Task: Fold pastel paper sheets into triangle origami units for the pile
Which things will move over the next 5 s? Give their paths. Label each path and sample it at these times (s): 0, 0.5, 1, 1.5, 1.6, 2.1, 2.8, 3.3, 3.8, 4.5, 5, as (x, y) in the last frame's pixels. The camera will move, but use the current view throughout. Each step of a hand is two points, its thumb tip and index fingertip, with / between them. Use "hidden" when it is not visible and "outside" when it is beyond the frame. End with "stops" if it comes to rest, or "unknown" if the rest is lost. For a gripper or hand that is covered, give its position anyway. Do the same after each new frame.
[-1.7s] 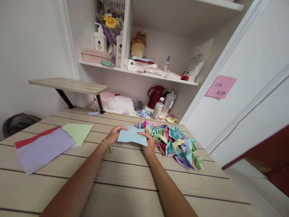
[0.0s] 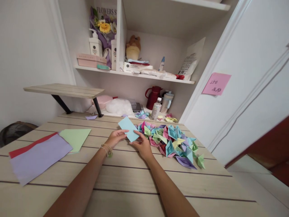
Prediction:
light blue origami paper: (129, 129) (129, 130) (130, 127) (130, 130) (130, 130) (132, 131) (132, 131) (131, 129) (131, 130) (132, 136) (133, 137)
right hand: (131, 143)/(134, 132) (137, 136)/(138, 135) (136, 137)/(137, 137) (135, 138)/(140, 127) (134, 140)/(140, 126) (135, 139)/(134, 135) (138, 138)/(137, 136) (135, 138)/(134, 138) (136, 138)/(137, 135) (137, 136)/(135, 136) (135, 138)/(136, 134)

